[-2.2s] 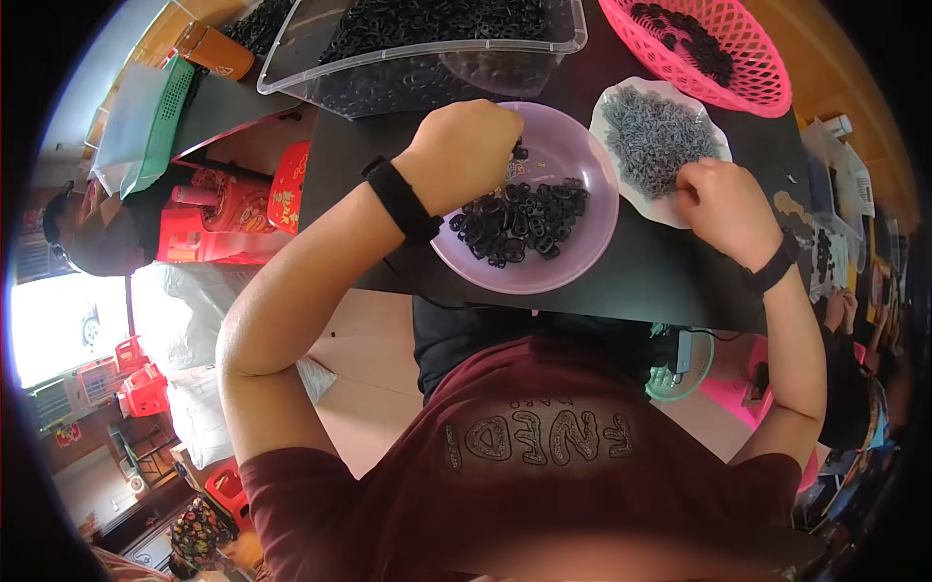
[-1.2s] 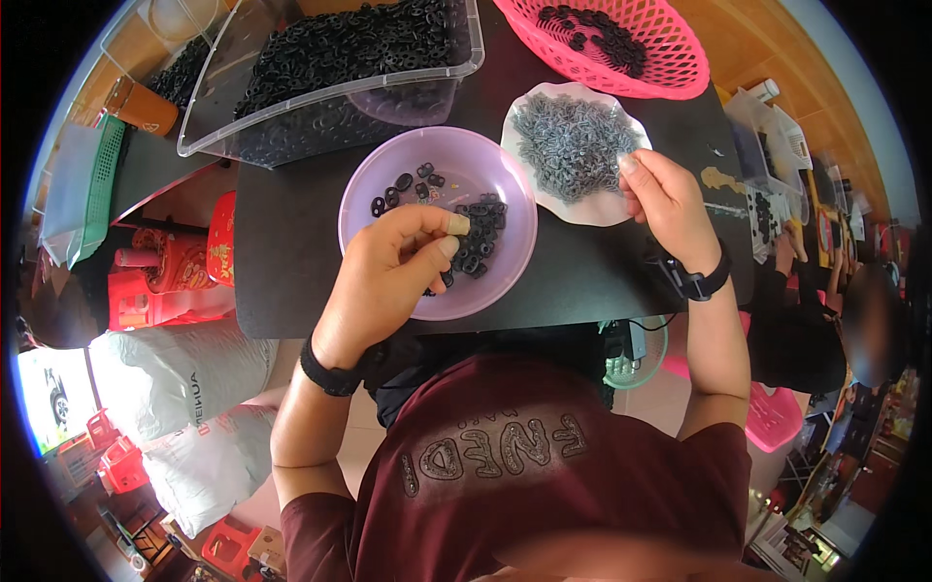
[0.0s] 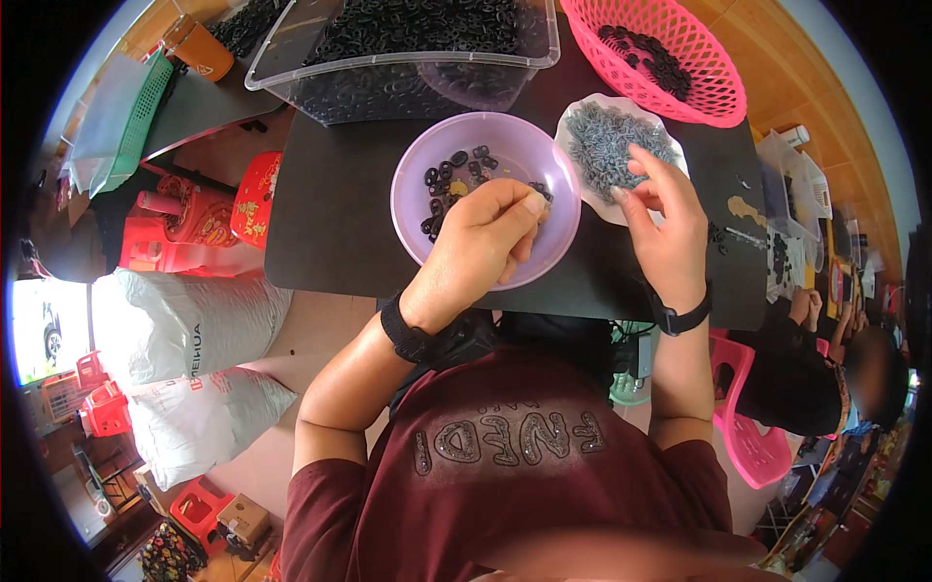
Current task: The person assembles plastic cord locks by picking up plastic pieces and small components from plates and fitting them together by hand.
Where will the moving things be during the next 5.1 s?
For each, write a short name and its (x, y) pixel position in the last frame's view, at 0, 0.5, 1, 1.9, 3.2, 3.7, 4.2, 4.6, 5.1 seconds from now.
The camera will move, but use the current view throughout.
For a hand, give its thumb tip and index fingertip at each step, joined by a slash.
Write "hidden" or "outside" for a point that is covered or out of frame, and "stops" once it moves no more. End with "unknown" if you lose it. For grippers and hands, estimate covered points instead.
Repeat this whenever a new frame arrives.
black cord lock plunger: hidden hidden hidden hidden (518, 211) (564, 219) (580, 220) (520, 216) (506, 211)
black oval cord lock housing: hidden hidden hidden hidden hidden hidden (502, 175) (512, 196) (495, 215)
left hand: (535, 197)/(541, 216) (513, 209)/(509, 199) (495, 188)/(479, 183) (514, 217)/(514, 200) (496, 218)/(497, 219) (459, 141)/(460, 124) (488, 183)/(495, 167) (506, 195)/(511, 182) (491, 214)/(498, 193)
right hand: (626, 187)/(630, 161) (579, 236)/(576, 227) (578, 233)/(575, 223) (549, 208)/(542, 197) (529, 223)/(525, 206) (556, 226)/(559, 214) (572, 229)/(568, 203) (530, 231)/(525, 213) (513, 230)/(511, 220)

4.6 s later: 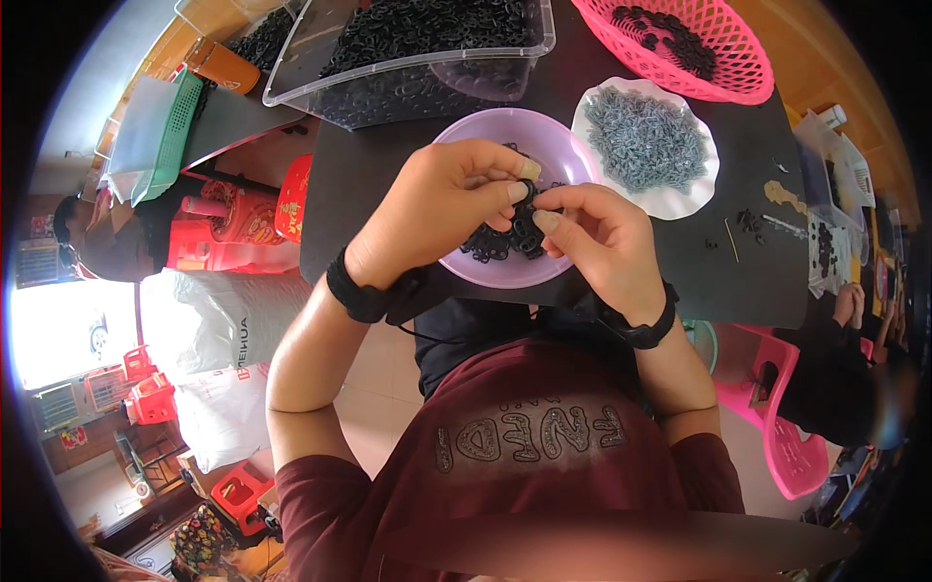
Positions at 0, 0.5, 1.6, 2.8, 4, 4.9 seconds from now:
black cord lock plunger: (536, 208) (521, 205) (529, 195) (520, 215) (509, 216) hidden
black oval cord lock housing: (526, 189) (509, 208) (520, 219) (522, 235) (517, 228) (664, 110)
left hand: (517, 188)/(525, 175) (504, 208)/(512, 186) (513, 229)/(520, 200) (502, 232)/(503, 216) (497, 230)/(495, 213) (471, 191)/(478, 165)
right hand: (546, 223)/(541, 205) (528, 223)/(527, 213) (543, 206)/(534, 186) (539, 220)/(526, 203) (524, 251)/(512, 206) (661, 134)/(659, 97)

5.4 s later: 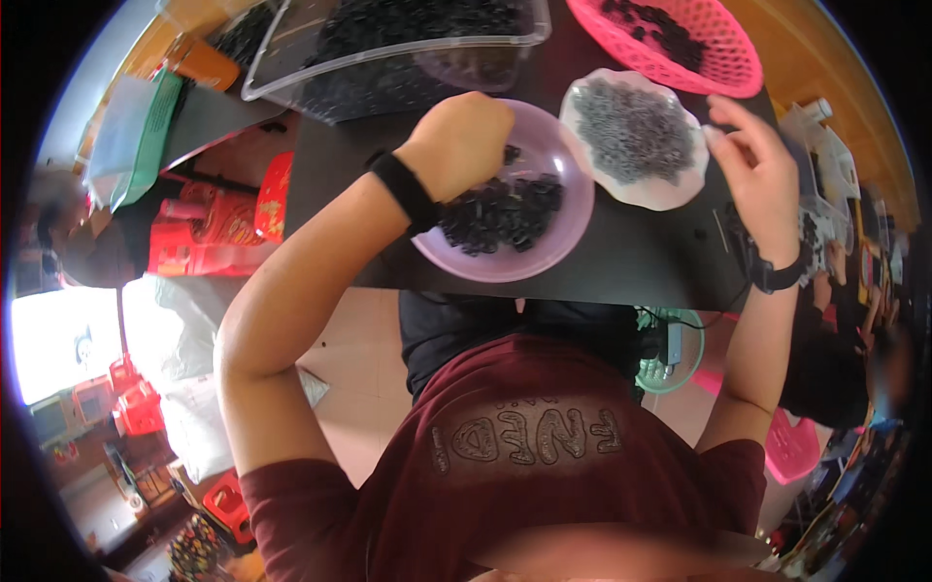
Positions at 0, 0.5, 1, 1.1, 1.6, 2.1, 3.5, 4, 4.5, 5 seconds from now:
black cord lock plunger: hidden hidden (492, 150) (479, 137) (510, 170) (541, 213) (557, 282) (587, 242) (575, 224) (532, 208)
small metal spring: hidden hidden hidden hidden (621, 164) (556, 219) hidden hidden hidden hidden
black oval cord lock housing: hidden hidden hidden hidden hidden hidden hidden hidden (500, 172) (534, 244)
left hand: (489, 141)/(485, 139) (478, 160)/(475, 152) (482, 152)/(487, 144) (472, 144)/(483, 131) (506, 192)/(512, 167) (526, 225)/(535, 194) (525, 273)/(531, 255) (456, 155)/(450, 146) (490, 179)/(500, 162) (520, 250)/(518, 222)
right hand: (716, 130)/(716, 99) (725, 219)/(723, 210) (657, 164)/(656, 155) (654, 158)/(654, 152) (629, 168)/(625, 166) (572, 229)/(566, 209) (578, 274)/(558, 266) (605, 244)/(588, 222) (586, 236)/(572, 208) (554, 224)/(541, 199)

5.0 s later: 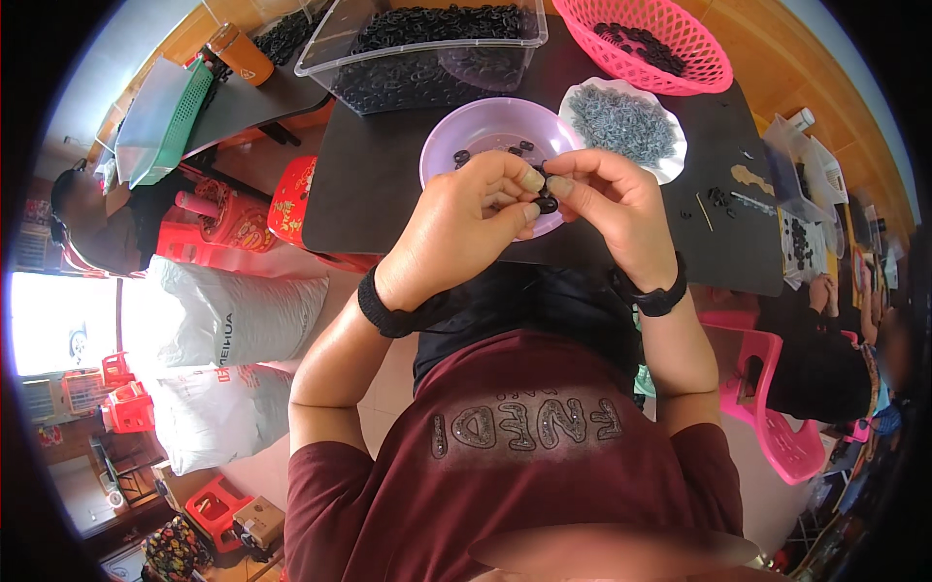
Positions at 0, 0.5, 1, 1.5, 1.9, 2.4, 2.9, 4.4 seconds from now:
black oval cord lock housing: (545, 205) (540, 208) (550, 194) (608, 79) (636, 21) hidden hidden hidden
left hand: (533, 209)/(531, 187) (525, 211)/(519, 193) (527, 194)/(516, 186) (546, 166)/(526, 161) (540, 98)/(531, 89) (619, 106)/(611, 89) (493, 23)/(539, 28) (512, 147)/(514, 143)
right hand: (561, 186)/(551, 166) (549, 202)/(540, 187) (553, 212)/(549, 167) (569, 185)/(566, 157) (627, 33)/(632, 21) outside (677, 17)/outside (608, 131)/(597, 110)

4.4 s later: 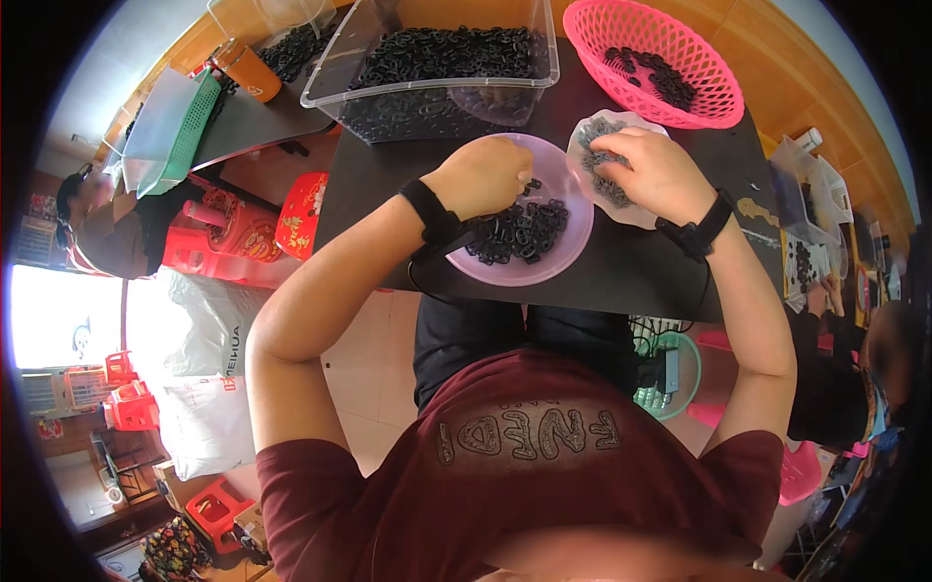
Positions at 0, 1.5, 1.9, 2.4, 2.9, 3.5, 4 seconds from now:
black cord lock plunger: hidden (560, 188) (556, 188) (552, 189) (548, 194) (568, 180) (588, 188)
left hand: (517, 181)/(520, 176) (550, 195)/(557, 183) (544, 197)/(551, 179) (543, 201)/(545, 181) (537, 205)/(537, 185) (524, 183)/(528, 173) (521, 216)/(528, 211)
right hand: (614, 167)/(604, 144) (575, 203)/(579, 186) (575, 201)/(577, 186) (571, 201)/(572, 186) (559, 205)/(561, 190) (568, 188)/(562, 170) (590, 196)/(586, 180)

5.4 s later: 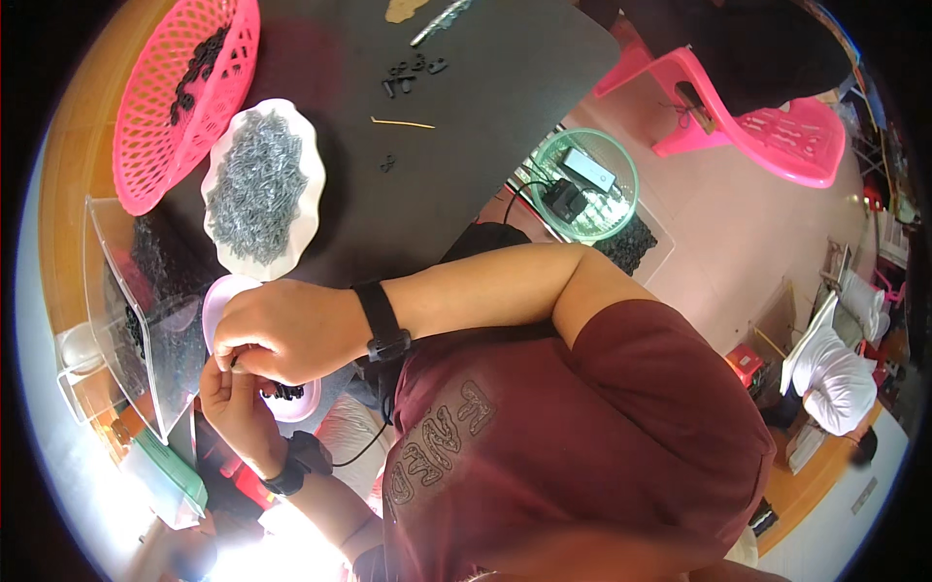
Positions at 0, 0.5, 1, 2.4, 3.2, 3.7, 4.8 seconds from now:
black cord lock plunger: (234, 361) (240, 360) (256, 359) (247, 343) (253, 360) (261, 360) hidden
left hand: (241, 357)/(231, 342) (246, 369)/(242, 343) (275, 365)/(255, 343) (266, 368)/(249, 344) (279, 369)/(256, 356) (275, 370)/(260, 359) (265, 369)/(247, 357)
right hand: (249, 364)/(238, 364) (255, 361)/(242, 356) (262, 357)/(249, 349) (254, 349)/(239, 335) (258, 360)/(247, 352) (261, 363)/(251, 357) (283, 363)/(248, 365)

